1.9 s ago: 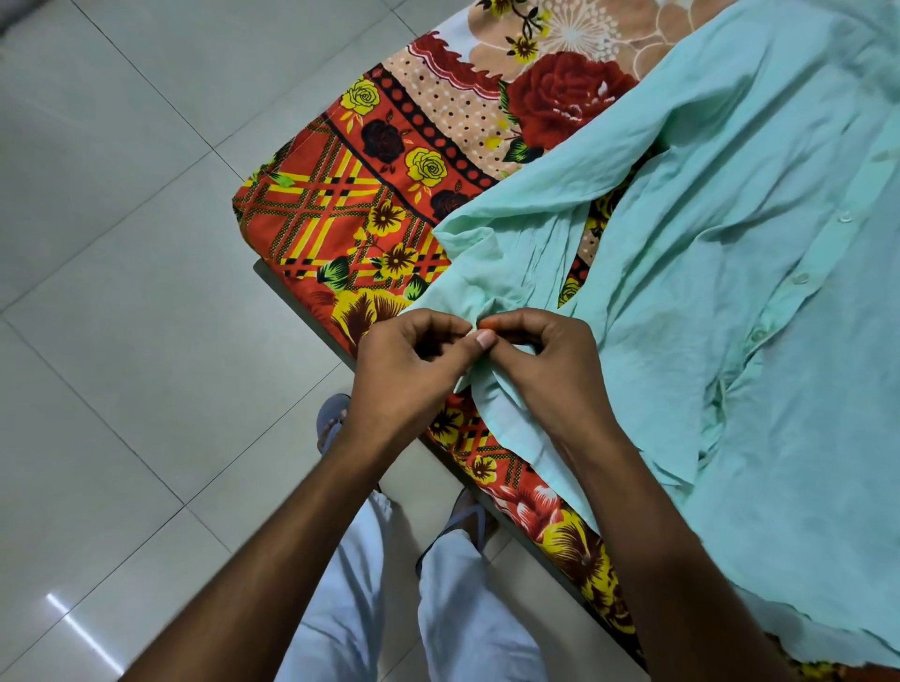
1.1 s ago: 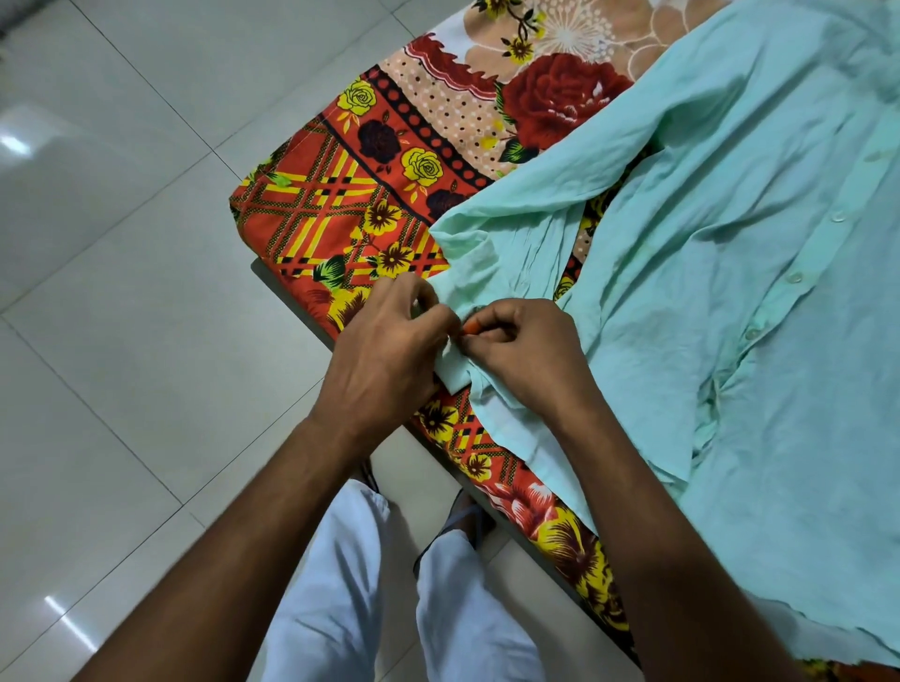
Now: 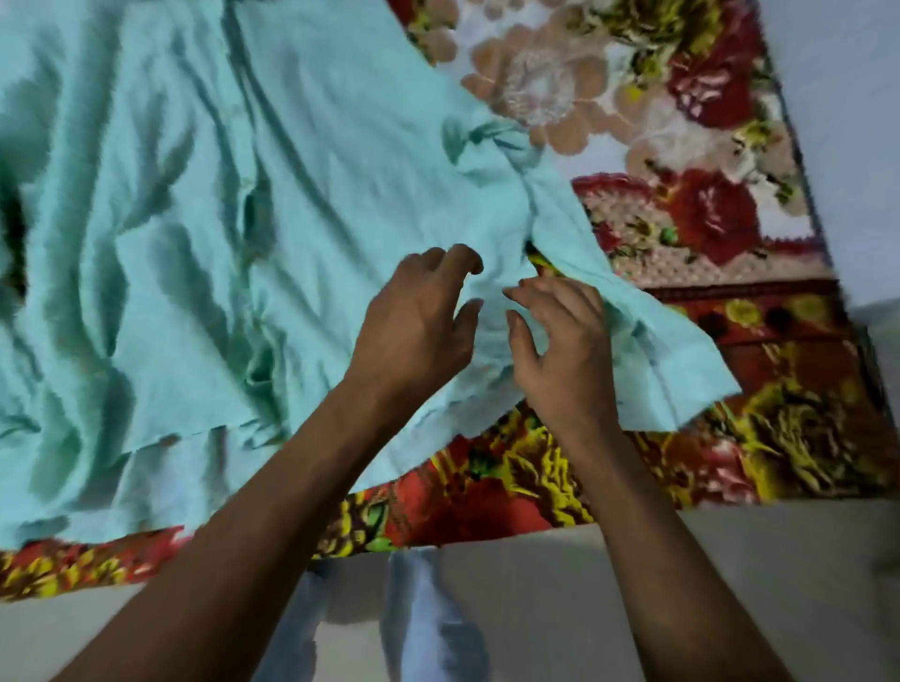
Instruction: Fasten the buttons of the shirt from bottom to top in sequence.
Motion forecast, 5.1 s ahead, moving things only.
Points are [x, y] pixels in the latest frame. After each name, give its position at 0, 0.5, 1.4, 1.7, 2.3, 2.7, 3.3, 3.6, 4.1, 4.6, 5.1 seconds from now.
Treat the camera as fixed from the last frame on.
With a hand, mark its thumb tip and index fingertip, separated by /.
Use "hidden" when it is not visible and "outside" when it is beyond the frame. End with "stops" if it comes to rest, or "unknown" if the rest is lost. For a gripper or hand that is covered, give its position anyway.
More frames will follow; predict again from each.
mint green button-up shirt: [260, 211] [405, 267] [456, 274] [451, 270] [468, 277] [462, 283] [469, 282] [464, 281] [457, 281] [395, 269] [395, 269]
left hand: [479, 300]/[476, 266] [684, 422]/[650, 375] [716, 420]/[714, 402] [716, 412]/[711, 405] [739, 412]/[746, 400] [730, 414]/[733, 400] [712, 436]/[749, 408] [729, 423]/[732, 412] [720, 427]/[730, 420] [678, 379]/[684, 371] [421, 111]/[405, 79]
right hand: [522, 313]/[515, 289] [719, 412]/[791, 392] [746, 416]/[747, 407] [739, 408]/[746, 400] [775, 416]/[776, 408] [757, 426]/[778, 441] [779, 433]/[794, 450] [750, 440]/[784, 444] [741, 440]/[753, 442] [707, 410]/[709, 392] [448, 149]/[447, 117]

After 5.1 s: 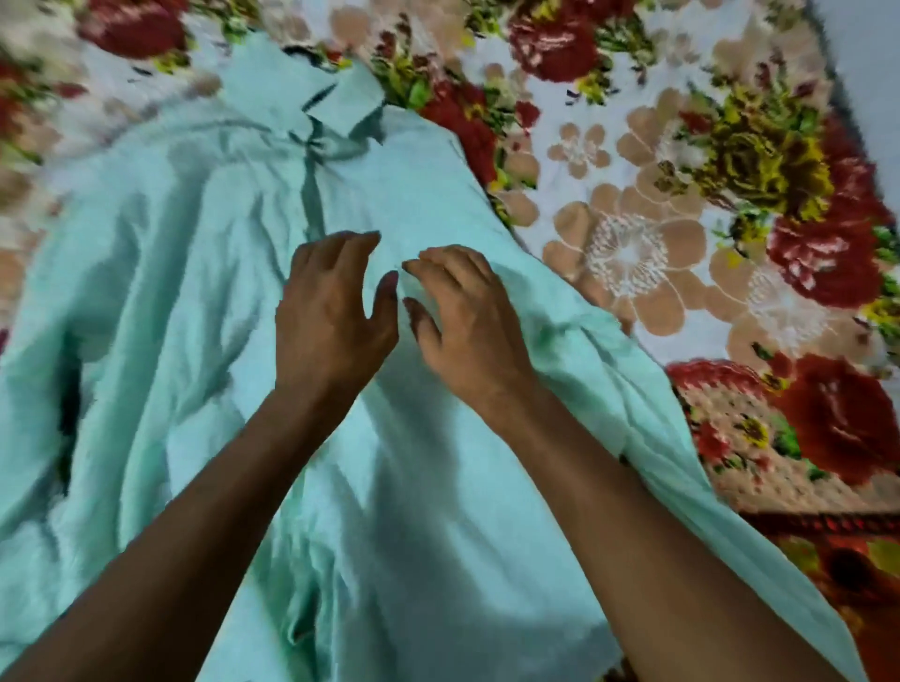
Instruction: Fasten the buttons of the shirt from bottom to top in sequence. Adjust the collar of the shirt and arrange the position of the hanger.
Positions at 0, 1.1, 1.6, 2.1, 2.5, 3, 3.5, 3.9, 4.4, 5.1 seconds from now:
mint green button-up shirt: [330, 450] [309, 277] [313, 271] [305, 270] [304, 263] [285, 259] [287, 276] [289, 276] [290, 274] [295, 273]
black plastic hanger: [321, 96] [290, 72] [299, 61] [299, 81] [297, 67] [283, 67] [251, 71] [258, 75] [267, 85] [269, 90]
left hand: [387, 275]/[369, 239] [247, 127]/[194, 82] [248, 121]/[186, 79] [242, 126]/[174, 85] [237, 112]/[165, 70] outside [177, 61]/[185, 67] [168, 79]/[160, 69] [132, 79]/[171, 72] [115, 43]/[164, 57]
right hand: [422, 304]/[420, 269] [289, 21]/[299, 35] [292, 3]/outside [301, 77]/[340, 55] [287, 65]/[293, 64] [275, 79]/[268, 50] [274, 33]/[251, 36] [174, 23]/[196, 48] [204, 35]/[173, 44] [204, 32]/[193, 56]

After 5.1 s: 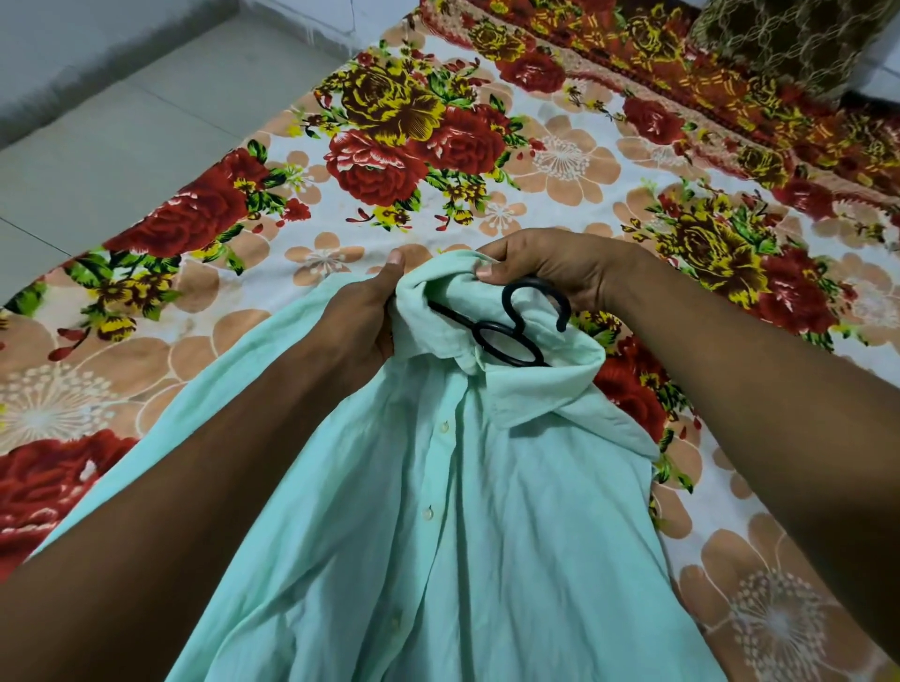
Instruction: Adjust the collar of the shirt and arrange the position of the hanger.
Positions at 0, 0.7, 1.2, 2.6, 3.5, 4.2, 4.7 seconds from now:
mint green button-up shirt: [439, 523] [437, 530] [432, 536] [430, 571] [429, 591] hidden hidden
left hand: [399, 256]/[428, 272] [416, 265]/[427, 303] [474, 323]/[469, 304] [472, 303]/[449, 319] [432, 329]/[413, 313] unknown
right hand: [481, 281]/[459, 293] [469, 280]/[460, 298] [499, 306]/[498, 319] [593, 347]/[586, 348] [566, 382]/[566, 373] unknown

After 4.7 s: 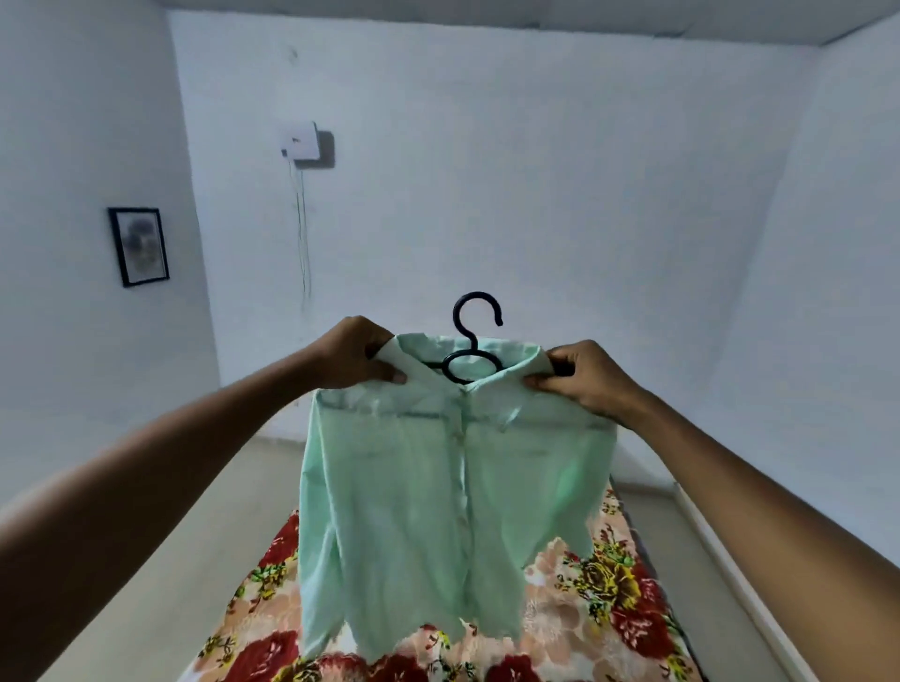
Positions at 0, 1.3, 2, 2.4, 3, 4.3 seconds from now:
mint green button-up shirt: [457, 506] [425, 503] [476, 501] [508, 484] [477, 495] [503, 492]
black plastic hanger: [471, 366] [471, 251] [511, 259] [539, 244] [533, 295] [546, 273]
left hand: [401, 385]/[391, 374] [472, 146]/[473, 151] [517, 147]/[514, 153] [369, 267]/[369, 268] [374, 274]/[375, 256] [410, 286]/[422, 268]
right hand: [528, 387]/[524, 373] [636, 340]/[656, 325] [540, 283]/[588, 276] [565, 267]/[583, 260] [553, 209]/[549, 213] [547, 188]/[544, 188]

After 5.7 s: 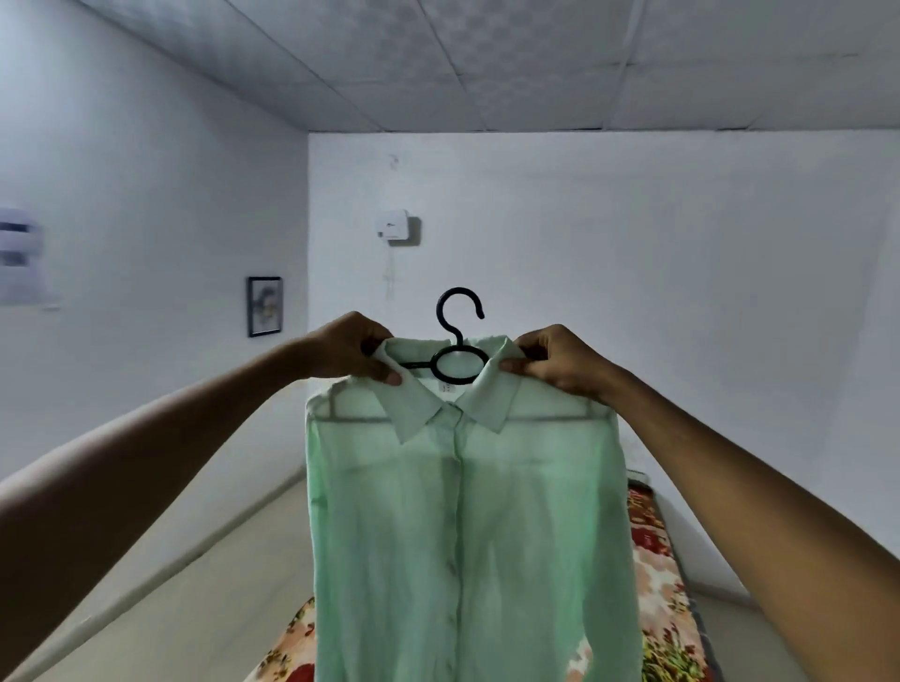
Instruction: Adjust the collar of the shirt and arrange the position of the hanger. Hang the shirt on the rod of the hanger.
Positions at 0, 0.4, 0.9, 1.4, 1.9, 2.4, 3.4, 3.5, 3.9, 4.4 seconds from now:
mint green button-up shirt: [464, 534] [262, 635] hidden hidden hidden hidden hidden hidden hidden hidden
black plastic hanger: [460, 364] [215, 390] hidden hidden hidden hidden hidden hidden hidden hidden
left hand: [394, 385]/[386, 372] [92, 442]/[57, 426] unknown
right hand: [502, 368]/[511, 377] [283, 388]/[291, 398] unknown

